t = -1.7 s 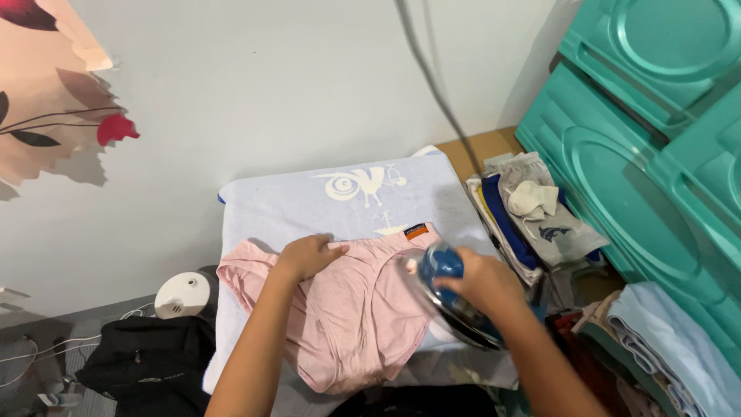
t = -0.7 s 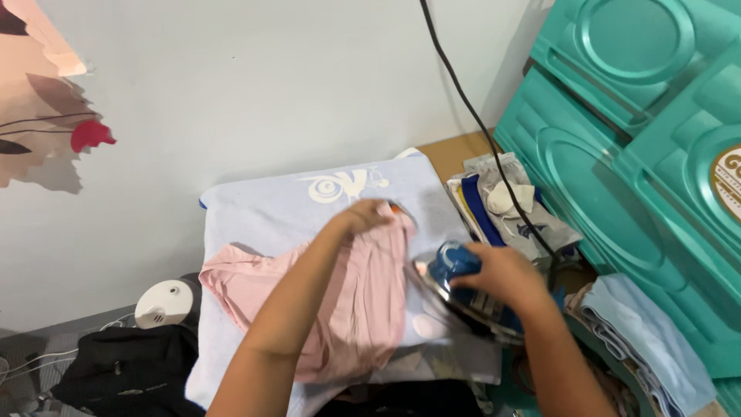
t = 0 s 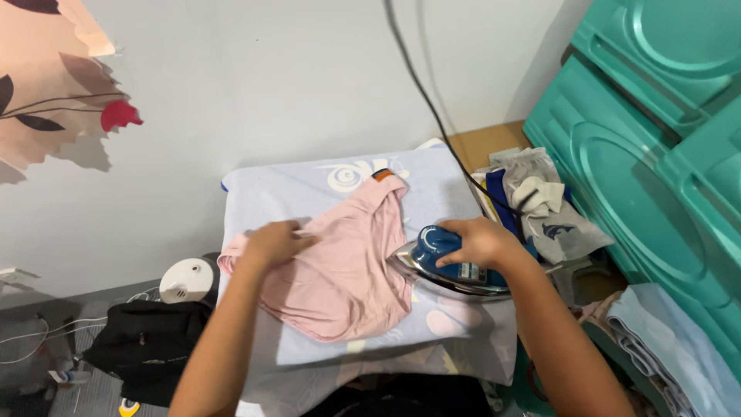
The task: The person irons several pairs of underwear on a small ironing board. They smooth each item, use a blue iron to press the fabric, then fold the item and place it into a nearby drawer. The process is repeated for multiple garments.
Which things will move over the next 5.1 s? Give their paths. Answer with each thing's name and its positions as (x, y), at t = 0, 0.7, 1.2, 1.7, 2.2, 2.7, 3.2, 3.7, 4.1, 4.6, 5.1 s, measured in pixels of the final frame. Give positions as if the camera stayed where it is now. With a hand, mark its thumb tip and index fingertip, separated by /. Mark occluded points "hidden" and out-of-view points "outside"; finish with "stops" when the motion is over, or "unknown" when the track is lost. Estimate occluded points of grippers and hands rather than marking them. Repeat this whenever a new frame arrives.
pink underwear: (333, 264) (316, 254) (320, 257) (322, 256) (308, 256) (304, 260) (305, 268) (303, 274) (303, 273) (307, 272) (314, 273)
blue iron: (454, 262) (436, 259) (444, 260) (452, 261) (451, 259) (423, 249) (410, 239) (407, 260) (406, 258) (418, 232) (424, 260)
left hand: (314, 240)/(293, 230) (358, 291)/(357, 257) (328, 265)/(315, 245) (277, 270)/(264, 237) (233, 267)/(218, 241) (321, 295)/(304, 285) (348, 340)/(346, 318) (347, 351)/(345, 334) (340, 360)/(342, 329) (346, 363)/(349, 326) (327, 246)/(317, 222)
right hand: (440, 267)/(440, 229) (419, 264)/(421, 225) (430, 262)/(434, 225) (438, 261)/(444, 225) (437, 263)/(442, 224) (399, 244)/(410, 212) (388, 239)/(390, 207) (388, 267)/(386, 227) (384, 265)/(380, 229) (394, 229)/(405, 197) (409, 266)/(408, 232)

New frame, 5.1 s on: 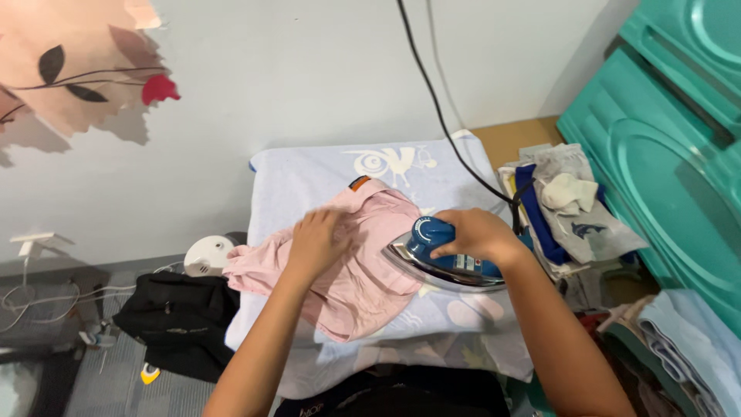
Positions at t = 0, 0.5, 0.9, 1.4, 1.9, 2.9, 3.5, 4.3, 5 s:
pink underwear: (338, 261) (340, 259) (338, 260) (335, 256) (330, 250) (341, 251) (344, 256) (343, 257) (356, 236)
blue iron: (449, 255) (462, 253) (457, 263) (447, 263) (435, 264) (499, 241) (500, 242) (496, 238) (499, 243)
left hand: (353, 235)/(344, 210) (366, 202)/(357, 207) (362, 204)/(357, 200) (350, 243)/(345, 219) (362, 273)/(357, 247) (430, 307)/(427, 294) (448, 336)/(457, 318) (398, 299)/(401, 287) (362, 130)/(361, 127)
right hand: (434, 260)/(434, 226) (443, 254)/(451, 218) (442, 271)/(443, 231) (433, 277)/(426, 241) (425, 274)/(418, 236) (484, 218)/(514, 202) (483, 218)/(513, 204) (479, 215)/(507, 202) (483, 221)/(511, 208)

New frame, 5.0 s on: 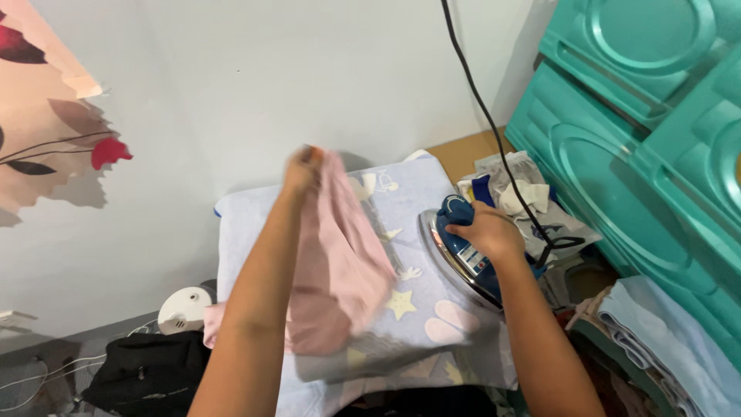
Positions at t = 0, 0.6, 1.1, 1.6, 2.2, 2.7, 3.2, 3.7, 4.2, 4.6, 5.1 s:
pink underwear: (330, 261) (303, 255) (301, 254) (299, 256) (304, 258) (306, 256) (313, 254) (305, 254) (303, 251) (297, 256) (304, 253)
blue iron: (467, 249) (470, 249) (423, 268) (403, 259) (400, 252) (400, 258) (401, 254) (400, 253) (388, 248) (375, 247) (376, 246)
left hand: (321, 155)/(320, 152) (358, 297)/(361, 282) (342, 279)/(338, 258) (311, 271)/(296, 251) (267, 241)/(268, 237) (290, 232)/(291, 228) (301, 228)/(297, 223) (268, 226)/(264, 224) (288, 224)/(267, 217) (267, 223)/(254, 227) (276, 201)/(267, 200)
right hand: (447, 230)/(473, 214) (447, 226)/(473, 210) (396, 271)/(407, 233) (371, 252)/(388, 225) (369, 243)/(389, 219) (372, 254)/(382, 225) (374, 247)/(389, 219) (373, 247)/(388, 219) (356, 237)/(380, 216) (344, 236)/(369, 216) (346, 234)/(370, 217)

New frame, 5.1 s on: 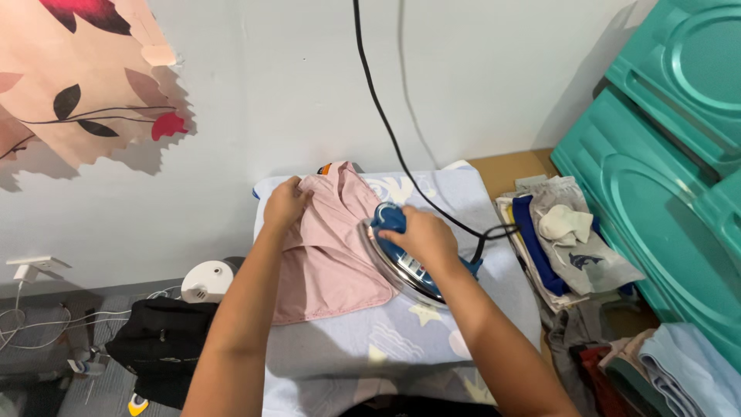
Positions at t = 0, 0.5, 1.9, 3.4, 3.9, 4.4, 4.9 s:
pink underwear: (330, 248) (318, 249) (318, 252) (313, 248) (312, 243) (319, 247) (319, 247)
blue iron: (408, 253) (373, 238) (371, 237) (361, 250) (445, 281) (464, 228) (460, 183)
left hand: (310, 194)/(301, 191) (296, 210)/(291, 213) (295, 206)/(290, 210) (291, 213)/(287, 218) (363, 250)/(360, 229) (399, 293)/(388, 251) (387, 293)/(397, 270)
right hand: (380, 236)/(404, 222) (347, 222)/(371, 206) (348, 221)/(373, 203) (341, 241)/(361, 215) (424, 258)/(444, 238) (459, 206)/(474, 187) (468, 199)/(500, 194)

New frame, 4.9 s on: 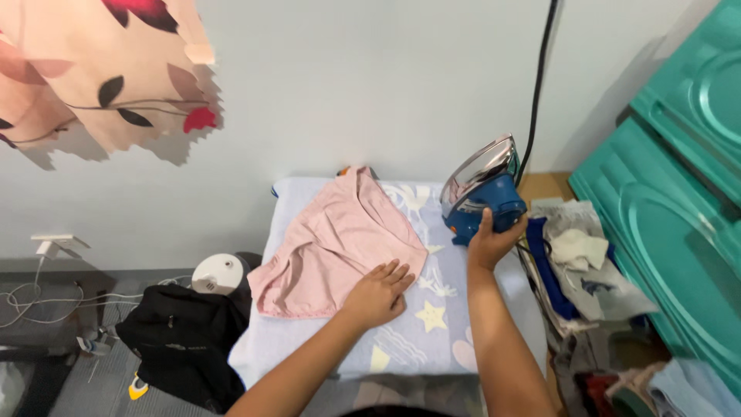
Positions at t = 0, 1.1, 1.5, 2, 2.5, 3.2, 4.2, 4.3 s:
pink underwear: (336, 247) (340, 242) (328, 295) (333, 300) (307, 309) (323, 319) (392, 263) (380, 275)
left hand: (399, 297)/(411, 275) (244, 302)/(249, 295) (195, 317)/(204, 307) (306, 258)/(293, 256) (238, 238)/(228, 254) (239, 263)/(210, 275) (220, 212)/(188, 198) (209, 208)/(186, 202)
right hand: (487, 211)/(521, 208) (418, 265)/(413, 260) (385, 362)/(378, 355) (366, 235)/(358, 219) (437, 235)/(430, 235) (425, 319)/(436, 299) (635, 254)/(613, 258) (615, 244)/(593, 245)

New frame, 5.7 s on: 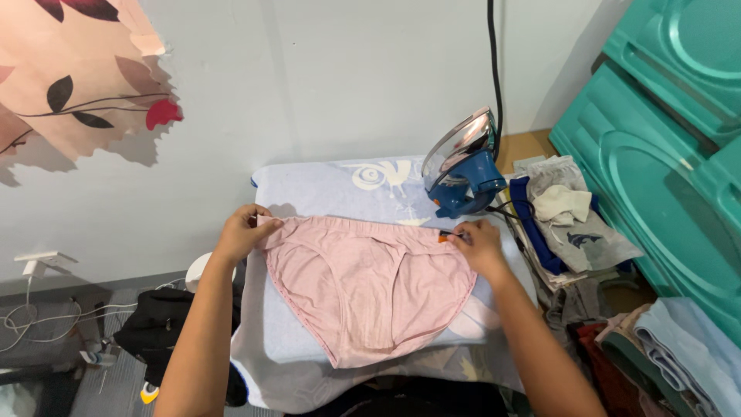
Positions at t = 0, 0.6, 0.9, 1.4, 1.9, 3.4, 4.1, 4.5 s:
pink underwear: (365, 281) (373, 279) (369, 275) (365, 281) (386, 274) (386, 302) (387, 308) (387, 314)
left hand: (280, 222)/(269, 221) (309, 223)/(302, 209) (273, 199)/(276, 202) (263, 219)/(252, 223) (207, 223)/(194, 206) (258, 350)/(260, 339) (361, 338)/(360, 330) (364, 354)/(361, 339)
right hand: (450, 240)/(458, 234) (471, 218)/(479, 230) (457, 229)/(480, 234) (475, 248)/(489, 243) (578, 223)/(594, 210) (527, 339)/(531, 335) (428, 334)/(426, 326) (427, 352)/(430, 340)

